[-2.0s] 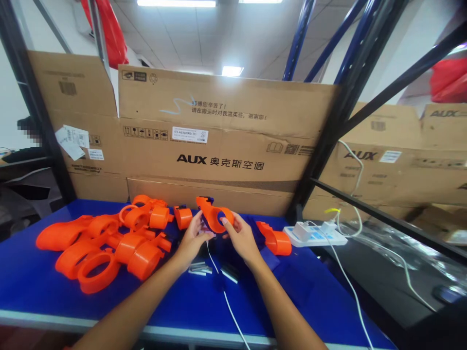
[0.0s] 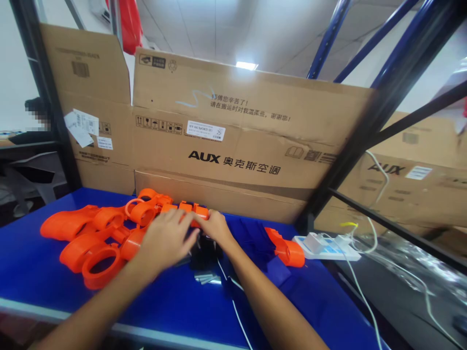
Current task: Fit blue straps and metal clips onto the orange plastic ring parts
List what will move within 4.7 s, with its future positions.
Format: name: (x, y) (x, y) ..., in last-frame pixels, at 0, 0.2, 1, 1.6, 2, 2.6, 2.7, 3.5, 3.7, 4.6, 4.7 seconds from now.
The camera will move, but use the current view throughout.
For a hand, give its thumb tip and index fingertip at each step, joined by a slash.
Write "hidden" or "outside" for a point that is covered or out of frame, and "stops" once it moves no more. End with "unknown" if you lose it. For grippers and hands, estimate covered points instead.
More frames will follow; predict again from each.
orange plastic ring part: (168, 209) (170, 212) (194, 201) (224, 227) (220, 238) (198, 250) (197, 251) (206, 261) stops
silver metal clip: hidden hidden hidden hidden hidden hidden (215, 278) (233, 231) (233, 224) (231, 221) (231, 221)
left hand: (197, 233)/(195, 218) (178, 214)/(172, 202) (197, 214)/(198, 199) (223, 246)/(224, 230) (211, 230)/(213, 215) (200, 225)/(198, 234) (199, 224)/(198, 234) (209, 225)/(206, 233) (212, 227)/(210, 230) stops
right hand: (195, 214)/(201, 221) (199, 214)/(202, 219) (214, 203)/(212, 207) (234, 213)/(233, 214) (238, 215)/(237, 216) (220, 269)/(218, 269) (216, 275)/(213, 276) (241, 223)/(238, 219) stops

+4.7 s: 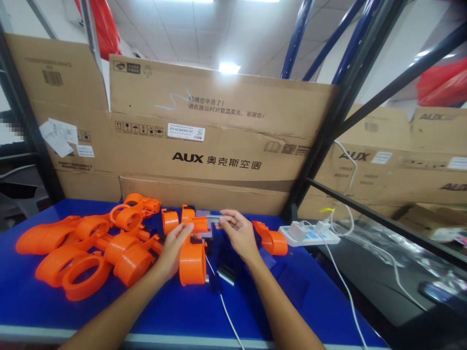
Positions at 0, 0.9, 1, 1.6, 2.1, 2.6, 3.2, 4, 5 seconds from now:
orange plastic ring part: (193, 258) (197, 259) (196, 259) (197, 260) (186, 253) (186, 255) (197, 262) (202, 268) (191, 261)
silver metal clip: (214, 217) (208, 218) (207, 218) (200, 220) (193, 216) (194, 217) (198, 222) hidden hidden
black curved clip: hidden hidden hidden hidden hidden (212, 247) (211, 224) (205, 228) (201, 223)
left hand: (193, 223)/(197, 230) (195, 226)/(199, 228) (195, 225)/(199, 230) (196, 227)/(199, 232) (188, 221)/(191, 234) (189, 221)/(191, 234) (199, 228)/(199, 225) (204, 233)/(204, 229) (196, 226)/(197, 234)
right hand: (220, 218)/(221, 214) (218, 220)/(217, 220) (217, 221)/(215, 220) (209, 229)/(204, 222) (212, 239)/(204, 226) (209, 251)/(208, 245) (213, 231)/(209, 219) (214, 235)/(204, 221) (223, 244)/(219, 244)

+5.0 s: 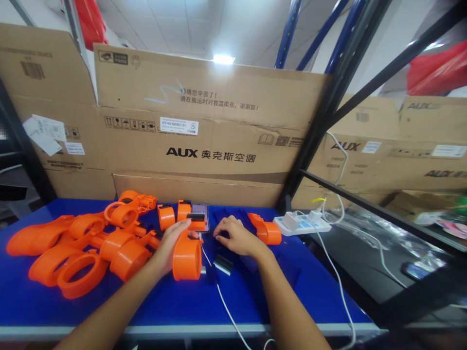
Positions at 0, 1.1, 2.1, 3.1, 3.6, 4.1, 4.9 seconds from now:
orange plastic ring part: (187, 254) (190, 261) (190, 265) (190, 265) (190, 268) (192, 270) (190, 276)
small blue plastic piece: (221, 234) (206, 225) (205, 231) (204, 231) (204, 232) (201, 227) (203, 233)
left hand: (191, 220)/(192, 228) (195, 225)/(194, 224) (199, 229)/(196, 224) (199, 229)/(196, 224) (200, 230)/(198, 225) (198, 229)/(198, 231) (200, 237)/(201, 222)
right hand: (219, 236)/(215, 236) (205, 226)/(208, 221) (204, 235)/(207, 238) (200, 234)/(207, 238) (200, 236)/(210, 239) (207, 223)/(204, 212) (205, 225)/(199, 216)

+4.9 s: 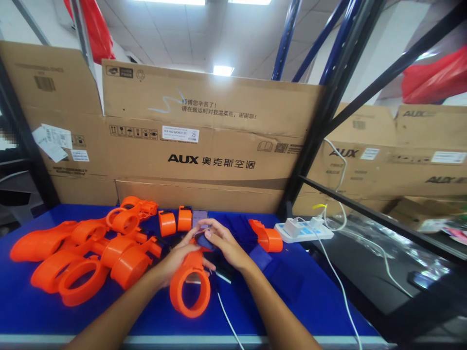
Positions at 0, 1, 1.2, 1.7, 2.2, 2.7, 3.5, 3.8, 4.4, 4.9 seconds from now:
orange plastic ring part: (190, 283) (193, 282) (192, 282) (191, 284) (191, 276) (192, 269) stops
small blue plastic piece: (204, 239) (199, 237) (198, 237) (198, 238) (195, 232) (191, 228) stops
left hand: (201, 243)/(202, 228) (205, 242)/(206, 228) (204, 241)/(205, 229) (204, 242)/(205, 229) (198, 232)/(202, 229) (193, 226)/(200, 228) stops
right hand: (206, 230)/(200, 222) (204, 231)/(210, 230) (203, 231)/(208, 230) (203, 233)/(204, 229) (219, 221)/(219, 222) (229, 232)/(237, 227) (231, 231)/(237, 225) (225, 230)/(234, 224) (227, 237)/(225, 229) (230, 238)/(226, 235)

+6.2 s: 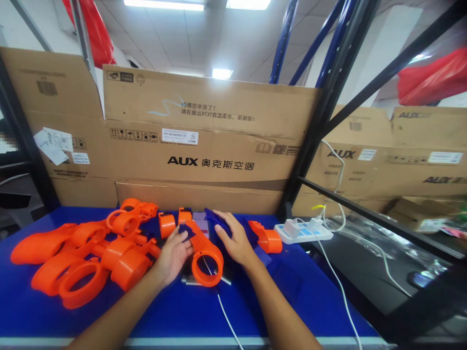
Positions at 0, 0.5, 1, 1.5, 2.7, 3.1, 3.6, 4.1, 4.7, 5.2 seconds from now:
orange plastic ring part: (205, 259) (211, 246) (206, 242) (191, 230) (213, 226) (197, 234) (172, 224) (160, 221) (150, 218) (154, 220)
black curved clip: hidden hidden hidden hidden (219, 194) (203, 200) (189, 195) hidden hidden hidden
blue strap piece: (217, 224) (213, 228) (212, 231) (206, 234) (228, 207) (208, 212) (193, 207) hidden hidden hidden
left hand: (189, 231)/(192, 223) (194, 234)/(189, 221) (196, 238)/(190, 218) (193, 235)/(185, 215) (205, 250)/(198, 218) (201, 252)/(200, 224) (179, 228)/(179, 215) unknown
right hand: (216, 227)/(212, 211) (213, 235)/(207, 220) (212, 239)/(208, 218) (207, 243)/(203, 221) (229, 219)/(219, 208) (212, 226)/(201, 218) (205, 235)/(198, 222) (167, 235)/(164, 210) (162, 233)/(167, 216) (167, 227)/(169, 213)

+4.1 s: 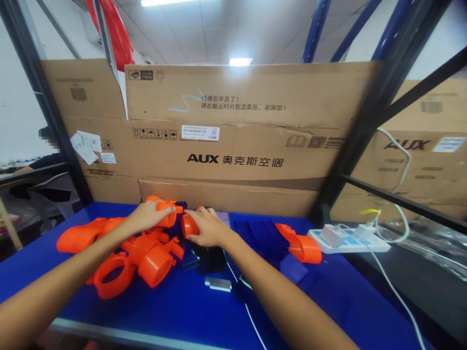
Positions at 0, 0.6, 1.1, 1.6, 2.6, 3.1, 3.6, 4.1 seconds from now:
orange plastic ring part: (183, 222) (173, 218) (176, 220) stops
orange plastic ring part: hidden hidden hidden (147, 216) (232, 226) (223, 253) (215, 247) (215, 247)
right hand: (189, 236)/(185, 210) (184, 233)/(188, 216) (189, 228)/(191, 213) (200, 221)/(198, 211) (245, 203)/(242, 199) (243, 217)/(240, 229) (244, 278)/(246, 269) (235, 252)/(237, 251)

